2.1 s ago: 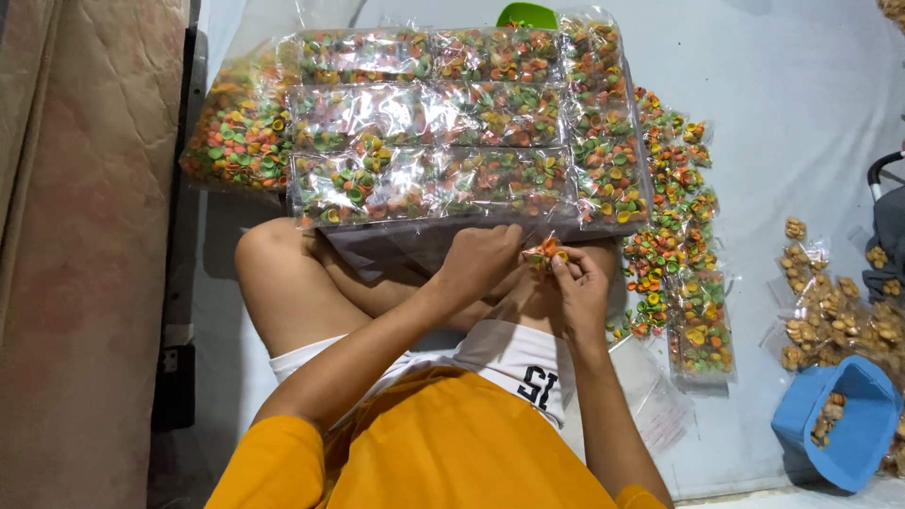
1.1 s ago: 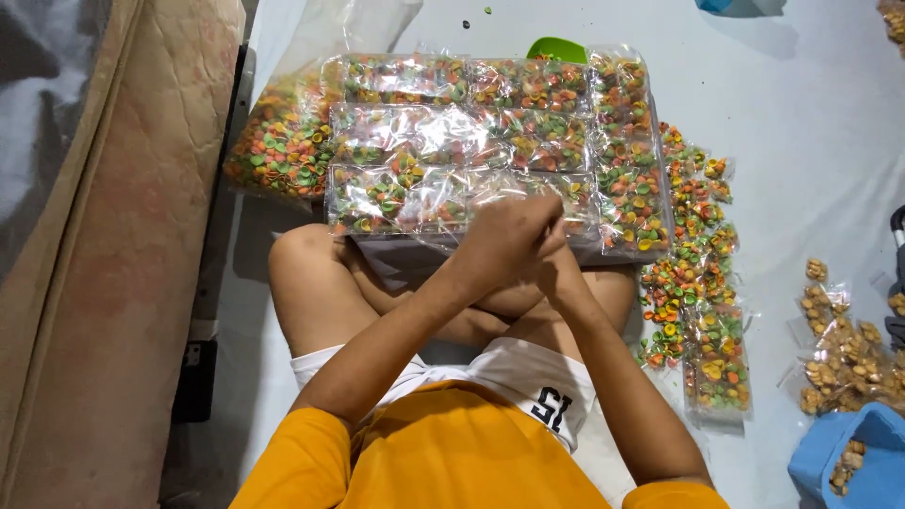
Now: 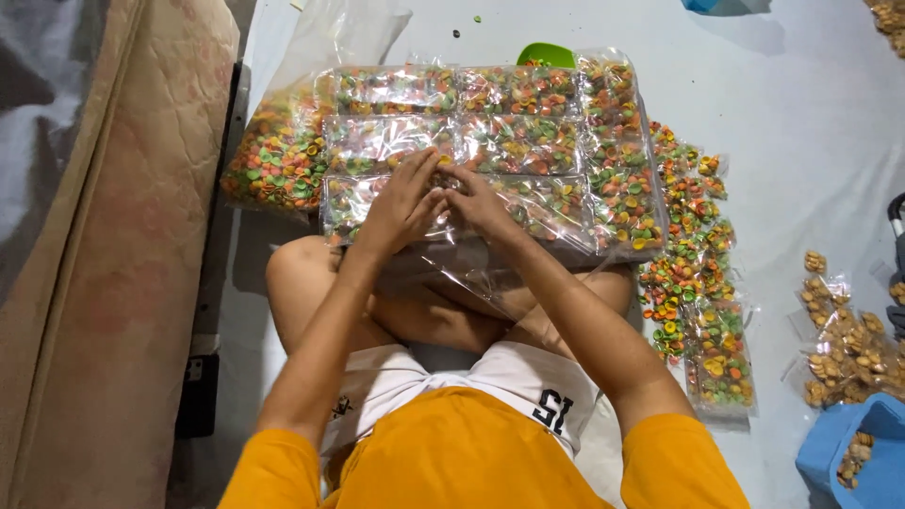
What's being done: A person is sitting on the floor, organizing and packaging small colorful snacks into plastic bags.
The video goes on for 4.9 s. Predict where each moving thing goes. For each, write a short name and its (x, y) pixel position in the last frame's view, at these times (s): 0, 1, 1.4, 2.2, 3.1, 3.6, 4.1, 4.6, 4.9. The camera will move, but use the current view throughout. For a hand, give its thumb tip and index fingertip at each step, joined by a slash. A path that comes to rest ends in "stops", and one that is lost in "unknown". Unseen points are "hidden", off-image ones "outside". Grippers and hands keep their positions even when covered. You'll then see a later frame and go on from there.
large clear plastic packing bag: (474, 223) (484, 225) (503, 215) stops
small packet of mostly orange snacks: hidden hidden hidden hidden (679, 203) (700, 195) (673, 195) (533, 249) (517, 241)
left hand: (442, 193)/(441, 157) (441, 192)/(445, 155) (462, 200)/(455, 169) (467, 200)/(468, 177) (456, 196)/(471, 164) (464, 201)/(474, 165) (468, 191)/(468, 158) (535, 251)/(536, 210) (509, 229)/(505, 229)
right hand: (449, 196)/(438, 166) (456, 216)/(443, 183) (537, 293)/(501, 255) (684, 289)/(671, 289) (661, 200)/(662, 204) (702, 197)/(703, 194) (704, 192)/(694, 181) (546, 234)/(534, 220) (539, 226)/(544, 198)

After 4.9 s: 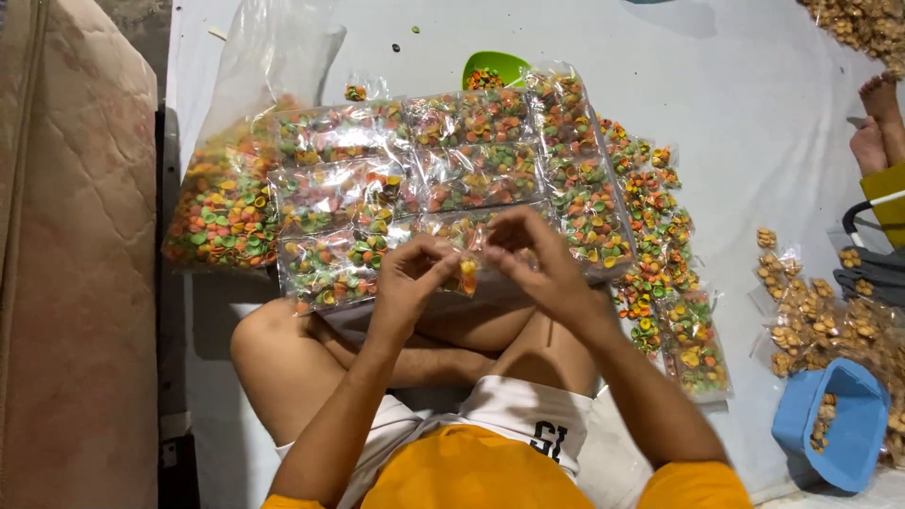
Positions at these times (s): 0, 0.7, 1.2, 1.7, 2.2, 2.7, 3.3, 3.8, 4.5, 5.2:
small packet of mostly orange snacks: (465, 274) (473, 283) (473, 296) (460, 301) (454, 318) (463, 332) (479, 348) (552, 324) (565, 260) (456, 211)
left hand: (456, 261)/(452, 262) (467, 273)/(469, 259) (467, 280)/(473, 272) (457, 304)/(456, 287) (452, 318)/(454, 309) (457, 336)/(461, 322) (477, 354)/(474, 336) (533, 302)/(511, 302) (544, 266)/(525, 271) (528, 242)/(516, 252)
right hand: (486, 256)/(487, 226) (482, 272)/(477, 268) (477, 280)/(475, 276) (460, 318)/(457, 291) (453, 331)/(456, 310) (461, 339)/(464, 323) (476, 356)/(477, 337) (559, 328)/(558, 321) (575, 261)/(574, 250) (456, 218)/(454, 208)

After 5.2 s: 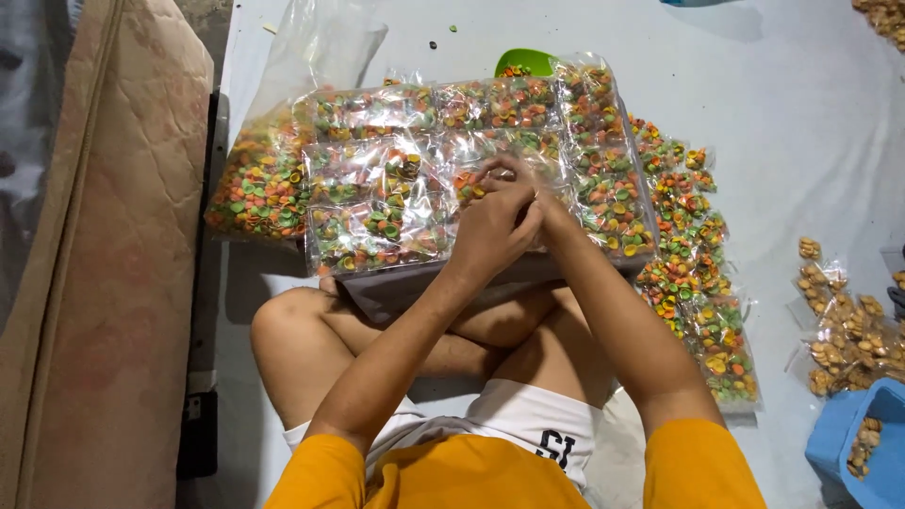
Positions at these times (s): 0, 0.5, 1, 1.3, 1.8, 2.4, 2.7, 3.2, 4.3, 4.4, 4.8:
large clear plastic packing bag: (467, 194) (454, 188) (450, 175) (451, 169) (452, 185) (454, 187) (459, 192) (464, 200) (482, 218) (485, 216) (472, 221)
small packet of mostly orange snacks: (471, 185) (435, 157) (411, 140) (404, 144) (401, 137) (405, 139) (410, 137) (413, 139) hidden hidden hidden
left hand: (535, 207)/(525, 219) (530, 205)/(513, 213) (534, 212)/(518, 214) (527, 204)/(512, 207) (382, 141)/(394, 131) (399, 145)/(404, 133) (406, 153)/(411, 141) (412, 151)/(414, 133) (444, 181)/(443, 153) (450, 186)/(451, 156) (461, 192)/(457, 159)
right hand: (471, 193)/(469, 184) (464, 181)/(446, 153) (436, 160)/(415, 128) (426, 164)/(401, 134) (424, 156)/(408, 130) (414, 152)/(396, 133) (428, 162)/(416, 126) (541, 190)/(513, 189) (549, 259)/(543, 265) (550, 255)/(542, 260) (604, 278)/(596, 286)

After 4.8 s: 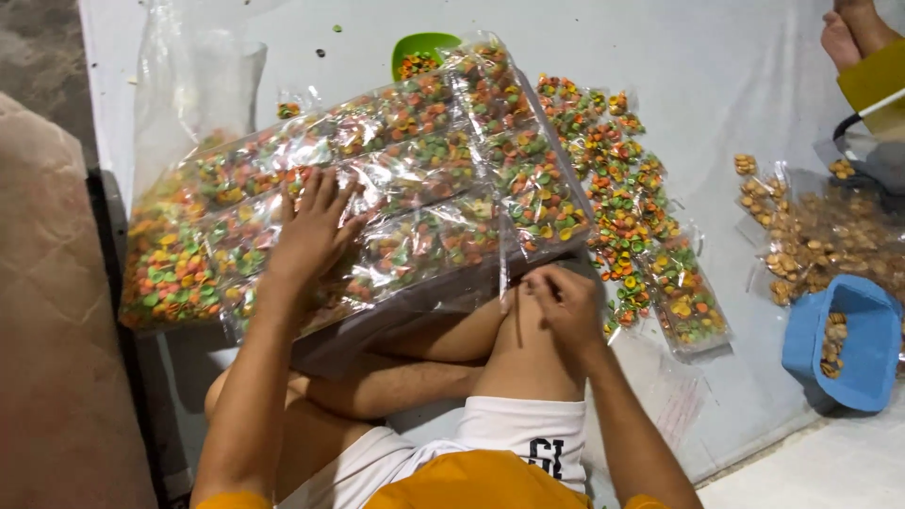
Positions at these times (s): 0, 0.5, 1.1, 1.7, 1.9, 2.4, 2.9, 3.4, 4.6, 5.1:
small packet of green, yellow and orange snacks: hidden hidden hidden (609, 110) (595, 150) (420, 385) (414, 354) (438, 361) (513, 292) (506, 294)
left hand: (367, 218)/(357, 180) (375, 292)/(383, 280) (377, 339)/(383, 324) (381, 348)/(389, 334) (415, 356)/(424, 349) (415, 359)/(445, 351) (405, 352)/(404, 331) (436, 365)/(433, 344) (474, 278)/(467, 278) (463, 275)/(469, 258)
right hand: (532, 275)/(527, 284) (613, 188)/(610, 194) (550, 125)/(556, 116) (611, 111)/(614, 98) (607, 163)/(619, 148) (436, 401)/(426, 388) (417, 391)/(425, 343) (437, 373)/(434, 341) (525, 292)/(532, 279) (516, 292)/(521, 280)

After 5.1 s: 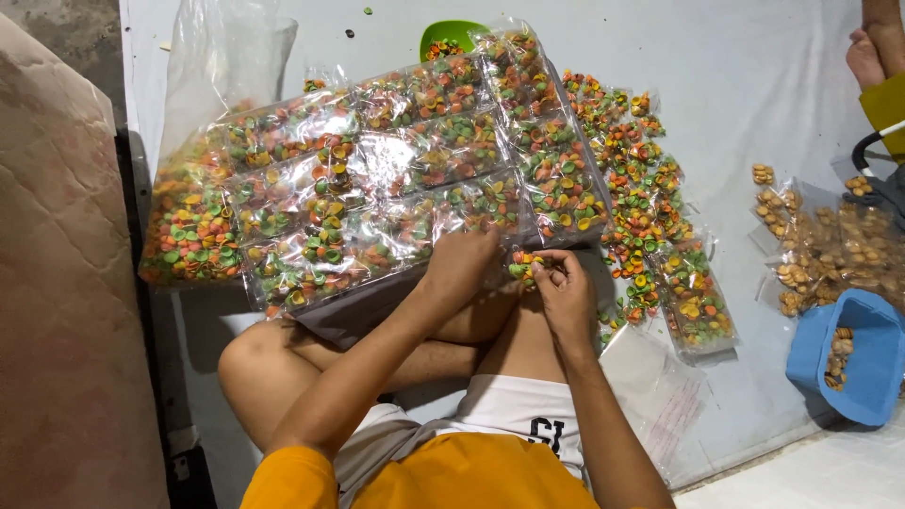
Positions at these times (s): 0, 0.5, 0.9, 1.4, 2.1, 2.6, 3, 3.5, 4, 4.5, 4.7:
large clear plastic packing bag: (417, 202) (410, 202) (407, 200) (406, 202) (412, 210) (410, 211) (408, 210) (415, 214) (404, 215) (424, 210) (424, 210)
small packet of green, yellow and orange snacks: (525, 269) (507, 246) (473, 227) (387, 243) (364, 248) (364, 255) (349, 258) (335, 265) (341, 257) (348, 258) (348, 258)
left hand: (483, 248)/(489, 233) (482, 240)/(475, 240) (476, 245)/(467, 245) (471, 254)/(466, 249) (464, 276)/(473, 263) (359, 310)/(370, 299) (358, 291)/(361, 278) (371, 289)/(381, 282) (342, 293)/(343, 267) (361, 300)/(354, 263) (359, 295)/(357, 265)
right hand: (535, 267)/(540, 256) (513, 244)/(518, 228) (471, 250)/(470, 241) (429, 246)/(408, 226) (402, 266)/(372, 233) (385, 274)/(359, 251) (373, 279)/(346, 256) (358, 259)/(328, 263) (375, 280)/(340, 251) (478, 286)/(454, 256) (555, 282)/(549, 259)

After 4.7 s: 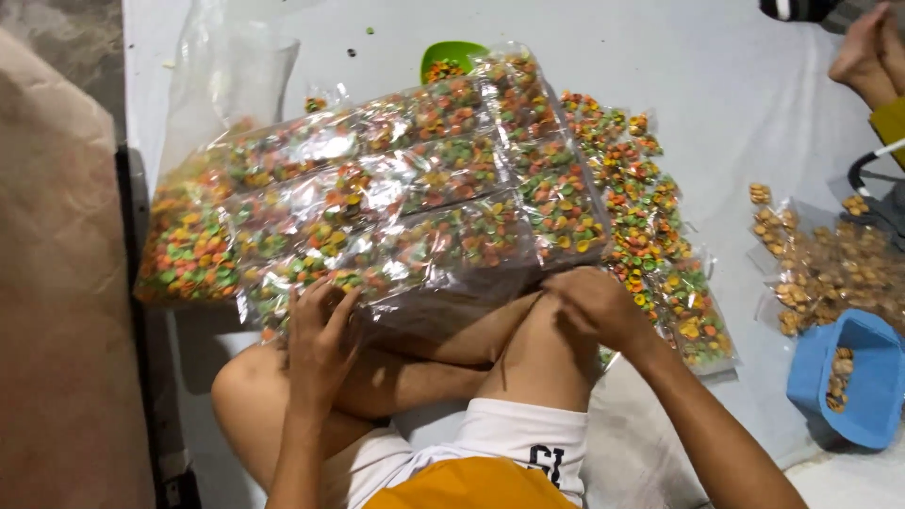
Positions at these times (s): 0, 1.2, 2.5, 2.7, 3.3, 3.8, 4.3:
small packet of multicolored snacks: hidden (609, 156) (627, 197) (571, 243) (488, 307) (466, 305) (459, 309)
left hand: (361, 318)/(359, 289) (359, 303)/(362, 286) (360, 311)/(356, 273) (464, 305)/(453, 273) (490, 320)/(486, 299) (477, 327)/(462, 298) (478, 329)/(456, 308)
right hand: (558, 304)/(551, 282) (594, 174)/(601, 173) (622, 212)/(648, 181) (571, 257)/(586, 226) (488, 326)/(496, 287) (479, 312)/(489, 317) (475, 317)/(475, 316)

